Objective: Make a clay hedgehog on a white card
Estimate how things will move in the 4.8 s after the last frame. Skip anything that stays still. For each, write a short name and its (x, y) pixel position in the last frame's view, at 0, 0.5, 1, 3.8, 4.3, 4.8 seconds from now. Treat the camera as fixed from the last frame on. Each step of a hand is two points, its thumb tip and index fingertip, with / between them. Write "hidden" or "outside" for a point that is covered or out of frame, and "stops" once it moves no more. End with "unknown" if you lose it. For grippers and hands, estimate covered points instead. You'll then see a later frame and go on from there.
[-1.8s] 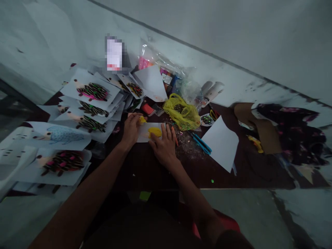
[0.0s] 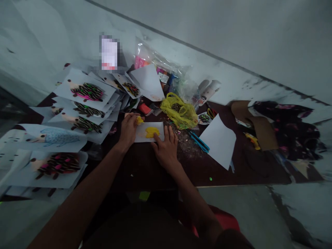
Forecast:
right hand: (152, 142)/(154, 134) (153, 143)/(154, 136) (154, 143)/(155, 135) (157, 133)/(156, 128) (154, 135)/(155, 129) (156, 136)/(156, 129)

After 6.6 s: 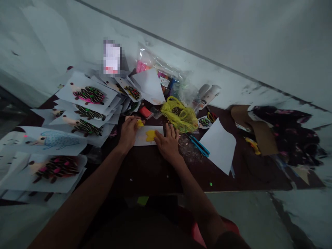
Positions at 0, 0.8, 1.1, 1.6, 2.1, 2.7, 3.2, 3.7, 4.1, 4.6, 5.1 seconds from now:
white card with flattened yellow clay: (148, 136) (147, 137) (147, 145) stops
lump of yellow clay: (140, 124) (148, 123) (149, 124) (148, 125) (145, 123) (138, 122) (159, 119) stops
small pinch of yellow clay: hidden hidden hidden (152, 126) (165, 134) (162, 138) (163, 138) (161, 139) (160, 137) (156, 137) hidden
left hand: (138, 117)/(138, 119) (148, 121)/(146, 119) (150, 124)/(147, 121) (149, 123)/(145, 121) (145, 120)/(143, 117) (138, 116)/(138, 115) (160, 115)/(159, 115) (149, 131)/(152, 130) (146, 134)/(148, 132) (149, 133)/(152, 134) (149, 134)/(155, 135)
right hand: (155, 137)/(155, 131) (148, 125)/(148, 127) (150, 125)/(148, 124) (152, 126)/(149, 126) (163, 133)/(162, 134) (164, 139)/(158, 140) (162, 138)/(159, 139) (160, 140)/(157, 140) (160, 137)/(157, 135) (155, 137)/(153, 138) (158, 141)/(152, 138)

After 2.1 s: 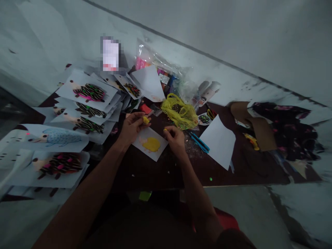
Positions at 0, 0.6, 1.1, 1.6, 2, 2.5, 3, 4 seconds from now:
lump of yellow clay: (146, 120) (139, 119) (159, 116) stops
small pinch of yellow clay: (165, 131) (162, 135) (163, 135) (161, 136) (161, 134) (156, 134) hidden hidden
left hand: (146, 116)/(143, 114) (139, 113)/(138, 112) (161, 112)/(160, 113) (150, 129)/(153, 127) (147, 131)/(148, 129) (150, 130)/(153, 131) (150, 131)/(155, 132) (150, 131)/(156, 132)
right hand: (164, 130)/(163, 131) (165, 136)/(159, 137) (163, 135)/(160, 136) (161, 137)/(158, 137) (161, 133)/(158, 131) (156, 134)/(154, 135) (159, 138)/(153, 135) (163, 142)/(155, 136)

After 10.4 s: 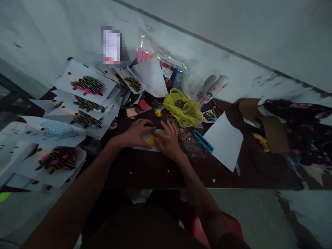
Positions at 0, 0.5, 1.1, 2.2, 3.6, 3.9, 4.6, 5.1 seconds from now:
left hand: (152, 147)/(156, 130) (152, 147)/(157, 129) (152, 147)/(157, 129) (151, 142)/(155, 130) (159, 148)/(161, 136) (159, 148)/(161, 137) (159, 148)/(162, 135) (161, 147)/(163, 126)
right hand: (154, 138)/(152, 134) (156, 138)/(153, 134) (160, 139)/(156, 135) (162, 140)/(160, 133) (166, 142)/(162, 136) (166, 142)/(161, 136) (166, 142)/(161, 136) (162, 141)/(158, 133)

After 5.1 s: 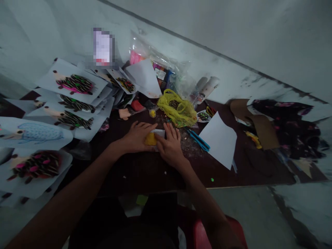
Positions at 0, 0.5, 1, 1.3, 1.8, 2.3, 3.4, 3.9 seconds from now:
left hand: (157, 148)/(158, 126) (153, 148)/(157, 127) (150, 149)/(157, 128) stops
right hand: (158, 142)/(153, 134) (157, 143)/(152, 135) (154, 143)/(150, 134) (152, 145)/(147, 138) (151, 148)/(145, 141) (149, 151)/(144, 144) (157, 151)/(153, 144) (159, 151)/(156, 143)

